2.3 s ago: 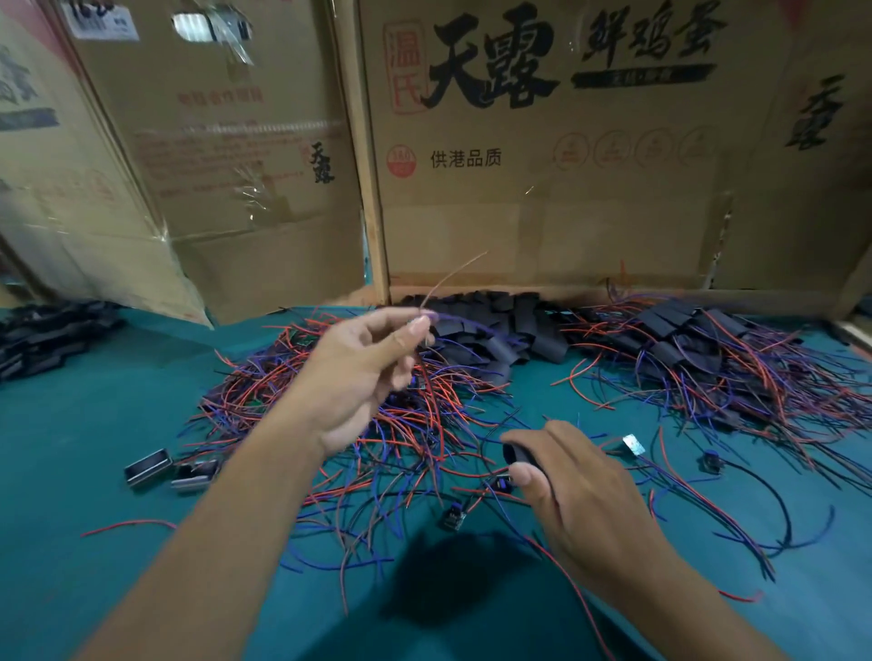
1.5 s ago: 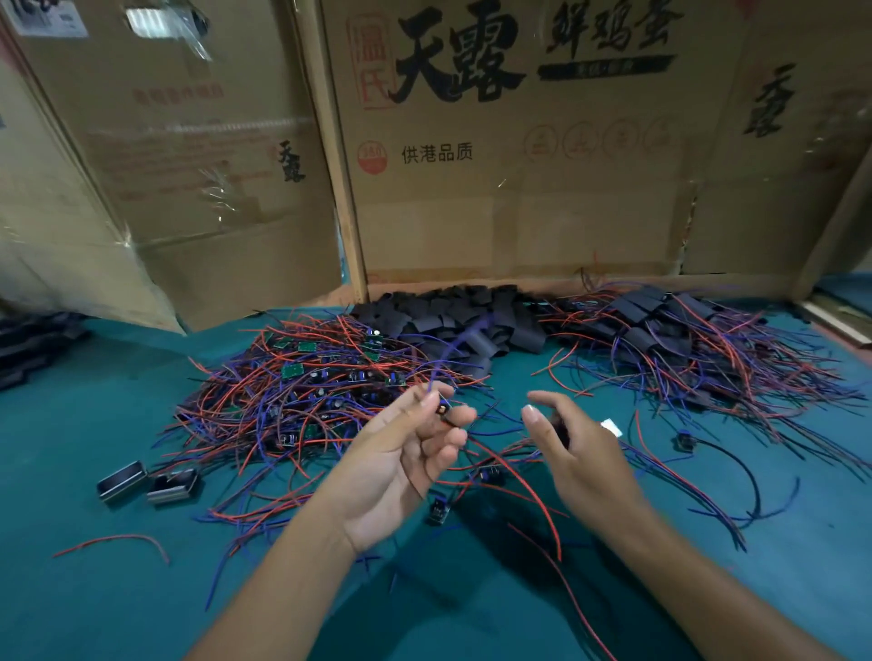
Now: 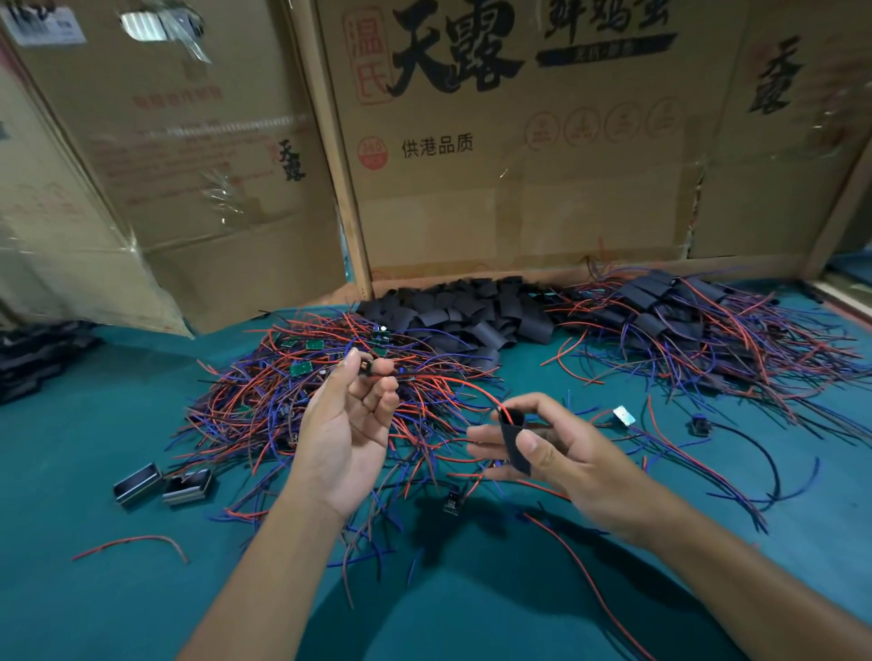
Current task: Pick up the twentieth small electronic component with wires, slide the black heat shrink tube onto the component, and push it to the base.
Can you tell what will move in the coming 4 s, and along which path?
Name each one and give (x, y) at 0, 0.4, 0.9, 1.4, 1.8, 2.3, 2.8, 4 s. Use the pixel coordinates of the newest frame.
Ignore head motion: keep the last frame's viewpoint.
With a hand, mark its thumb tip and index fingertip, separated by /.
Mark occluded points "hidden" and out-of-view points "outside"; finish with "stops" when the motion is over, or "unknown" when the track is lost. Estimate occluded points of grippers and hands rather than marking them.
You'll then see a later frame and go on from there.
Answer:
small circuit board with wires: (365, 365) (423, 384) (489, 411) (497, 422) (505, 413) (500, 421) (509, 424) hidden
black heat shrink tube: (515, 440) (533, 422) (523, 422) (516, 431) (525, 420) (519, 429) (519, 429) hidden
left hand: (357, 353)/(367, 359) (414, 380)/(431, 378) (487, 417)/(480, 402) (498, 424)/(479, 428) (493, 422)/(491, 417) (497, 424)/(489, 430) (495, 419)/(503, 422) (398, 400)/(386, 416)
right hand: (518, 434)/(499, 424) (517, 424)/(513, 407) (507, 431)/(514, 408) (499, 439)/(507, 415) (511, 432)/(516, 401) (499, 442)/(506, 407) (510, 434)/(510, 416) (523, 285)/(535, 285)

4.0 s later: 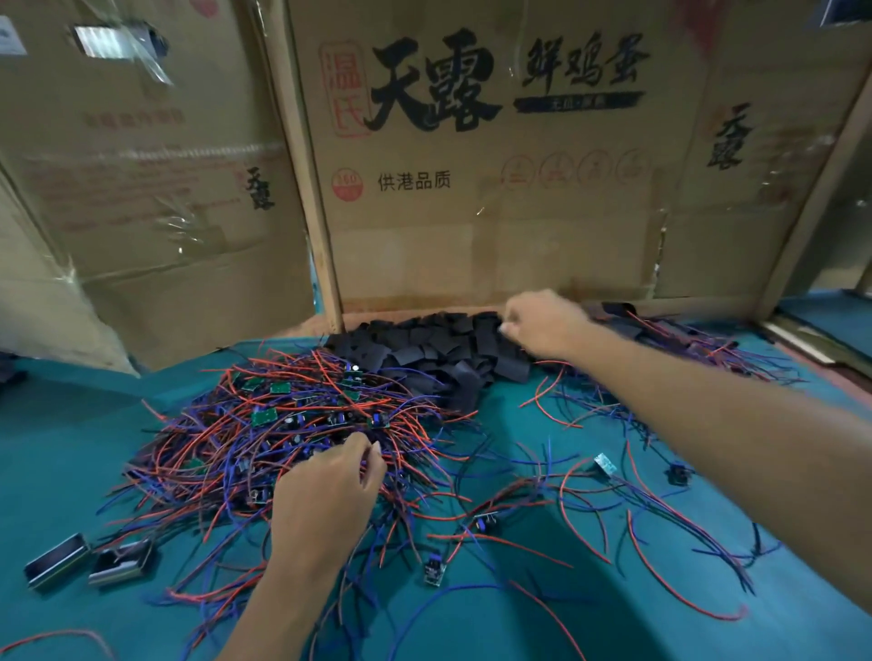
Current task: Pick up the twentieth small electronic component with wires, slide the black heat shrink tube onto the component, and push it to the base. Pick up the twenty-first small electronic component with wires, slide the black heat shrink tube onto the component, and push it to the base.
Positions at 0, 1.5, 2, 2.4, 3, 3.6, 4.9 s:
small circuit board with wires: hidden (387, 414) (371, 447) (349, 439) (346, 439) (349, 444) (352, 434)
black heat shrink tube: hidden (556, 493) (559, 482) (534, 492) (518, 504) (511, 522) (500, 519)
left hand: (373, 453)/(360, 472) (395, 420)/(380, 417) (382, 436)/(381, 422) (366, 424)/(361, 428) (364, 421)/(363, 426) (365, 428)/(359, 435) (356, 420)/(355, 424)
right hand: (502, 326)/(513, 325) (519, 504)/(552, 495) (531, 495)/(542, 480) (505, 519)/(519, 494) (487, 535)/(507, 507) (485, 553)/(498, 519) (472, 548)/(483, 519)

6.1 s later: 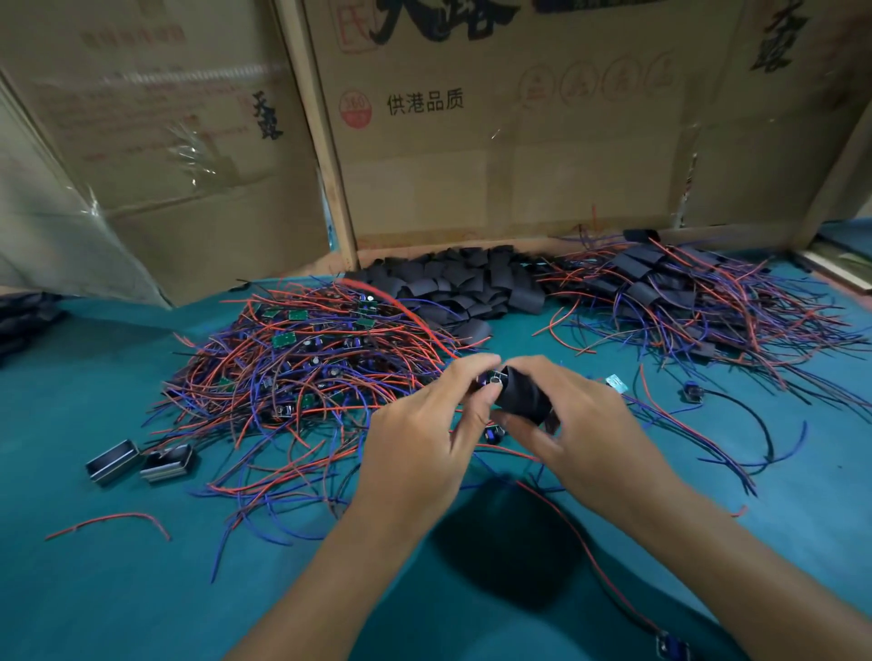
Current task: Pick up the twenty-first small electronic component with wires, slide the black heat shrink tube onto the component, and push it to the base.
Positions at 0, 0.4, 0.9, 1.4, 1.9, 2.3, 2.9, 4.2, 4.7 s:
small circuit board with wires: (492, 382) (493, 386) (507, 378) (495, 396) (492, 406) (487, 404) (487, 424) hidden hidden
black heat shrink tube: (522, 394) (523, 395) (535, 393) (519, 403) (515, 412) (521, 409) (502, 429) hidden hidden
left hand: (492, 383)/(497, 356) (492, 391)/(496, 360) (463, 381)/(462, 336) (471, 393)/(467, 388) (480, 395)/(475, 410) (470, 395)/(467, 414) (485, 419)/(477, 432) (435, 373)/(421, 328) (417, 372)/(413, 349)
right hand: (491, 417)/(499, 382) (502, 413)/(496, 373) (511, 392)/(503, 385) (498, 415)/(494, 391) (495, 427)/(491, 395) (500, 427)/(495, 397) (480, 442)/(478, 405) (585, 218)/(606, 197) (451, 308)/(471, 304)

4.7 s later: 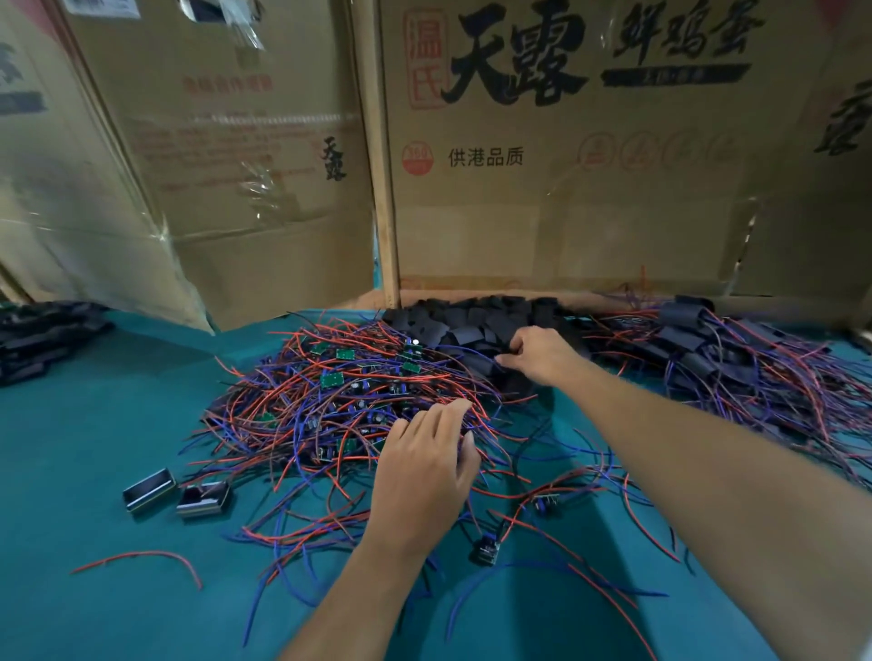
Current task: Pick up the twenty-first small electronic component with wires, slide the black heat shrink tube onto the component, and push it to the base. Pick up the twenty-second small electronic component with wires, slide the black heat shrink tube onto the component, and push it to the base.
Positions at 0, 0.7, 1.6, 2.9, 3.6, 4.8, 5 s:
small circuit board with wires: hidden hidden (344, 365) (442, 379) (372, 370) (435, 427) (395, 412)
black heat shrink tube: (510, 363) (524, 457) (600, 441) (586, 442) (516, 533) (541, 528) (553, 498)
left hand: (470, 431)/(466, 405) (543, 477)/(526, 438) (347, 371)/(353, 364) (439, 395)/(445, 374) (373, 377)/(391, 359) (487, 416)/(509, 435) (444, 397)/(467, 411)
right hand: (494, 358)/(514, 355) (535, 477)/(533, 458) (575, 443)/(577, 428) (566, 455)/(569, 436) (516, 538)/(496, 522) (537, 506)/(504, 506) (540, 492)/(530, 485)

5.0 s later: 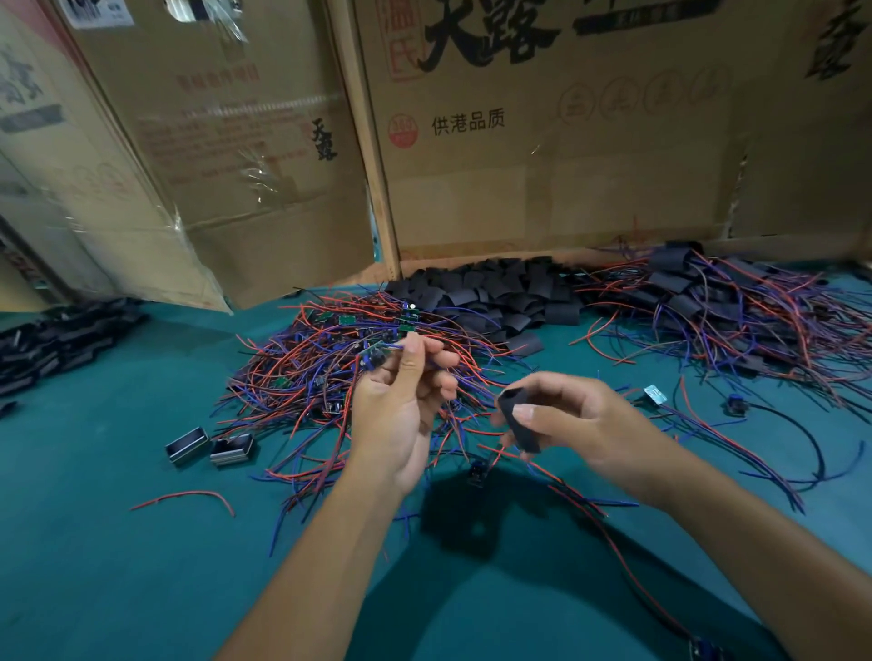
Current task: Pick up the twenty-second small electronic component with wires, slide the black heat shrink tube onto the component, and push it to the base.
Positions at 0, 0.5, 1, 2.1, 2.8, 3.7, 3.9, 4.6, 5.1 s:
small circuit board with wires: (377, 354) (358, 351) (359, 352) (465, 376) (479, 379) (503, 399) (501, 405) (508, 406) (508, 408)
black heat shrink tube: (520, 420) (504, 439) (501, 444) (539, 409) (534, 404) (529, 403) (523, 410) stops
left hand: (420, 339)/(442, 350) (398, 329)/(423, 338) (406, 331)/(431, 341) (494, 384)/(496, 367) (477, 380)/(477, 372) (494, 394)/(498, 392) (494, 406)/(490, 403) (497, 405)/(523, 433) (505, 408)/(515, 433)
right hand: (508, 415)/(502, 411) (504, 439)/(482, 427) (507, 436)/(473, 430) (530, 381)/(500, 400) (520, 401)/(501, 404) (503, 417)/(504, 387) (499, 422)/(499, 394) (505, 416)/(499, 393) (506, 418)/(500, 388)

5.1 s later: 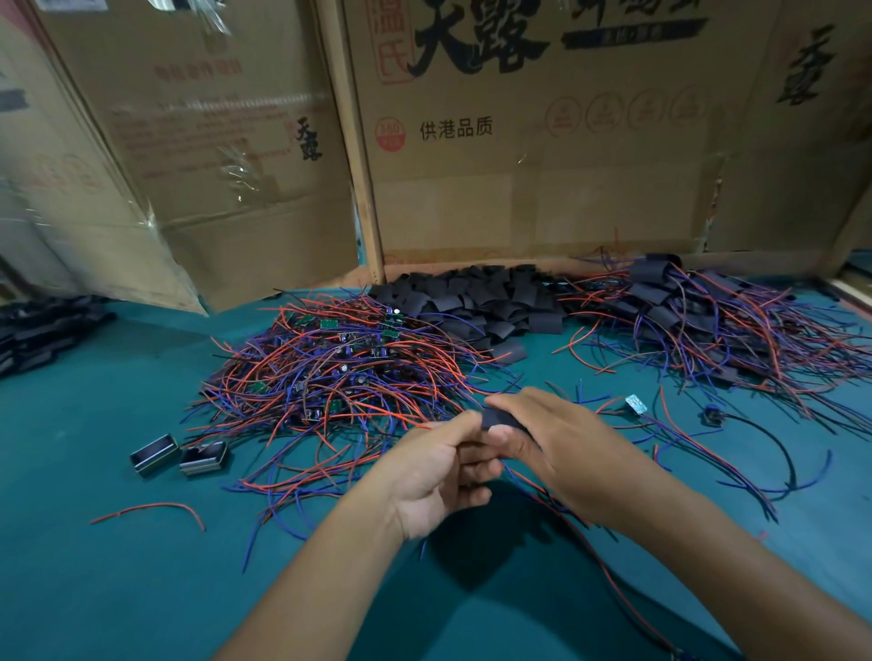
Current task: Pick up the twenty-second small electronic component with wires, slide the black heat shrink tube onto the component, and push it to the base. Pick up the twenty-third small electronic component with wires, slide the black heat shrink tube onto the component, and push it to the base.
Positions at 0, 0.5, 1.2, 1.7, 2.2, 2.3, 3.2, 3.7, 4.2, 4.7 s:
small circuit board with wires: (493, 417) (562, 349) hidden hidden hidden hidden hidden hidden hidden hidden
black heat shrink tube: (503, 421) (573, 353) hidden hidden hidden hidden hidden hidden hidden hidden
small circuit board with wires: hidden hidden hidden hidden hidden hidden (399, 319) (408, 271) (400, 347) (361, 331)
black heat shrink tube: hidden (530, 312) (530, 312) (504, 308) (476, 418) (476, 417) (508, 421) (532, 390) (555, 377) (517, 422)
left hand: (490, 417)/(501, 443) (471, 391)/(477, 408) (405, 372)/(395, 392) (404, 374)/(396, 377) (514, 429)/(510, 405) (513, 428)/(512, 401) (398, 323)/(400, 325) (419, 270)/(413, 266) (388, 332)/(413, 339) (350, 322)/(385, 313)
right hand: (492, 427)/(485, 397) (554, 357)/(571, 365) (513, 311)/(520, 312) (506, 320)/(520, 301) (502, 413)/(487, 429) (505, 420)/(488, 430) (504, 446)/(511, 425) (521, 419)/(522, 397) (544, 400)/(548, 382) (521, 445)/(512, 426)

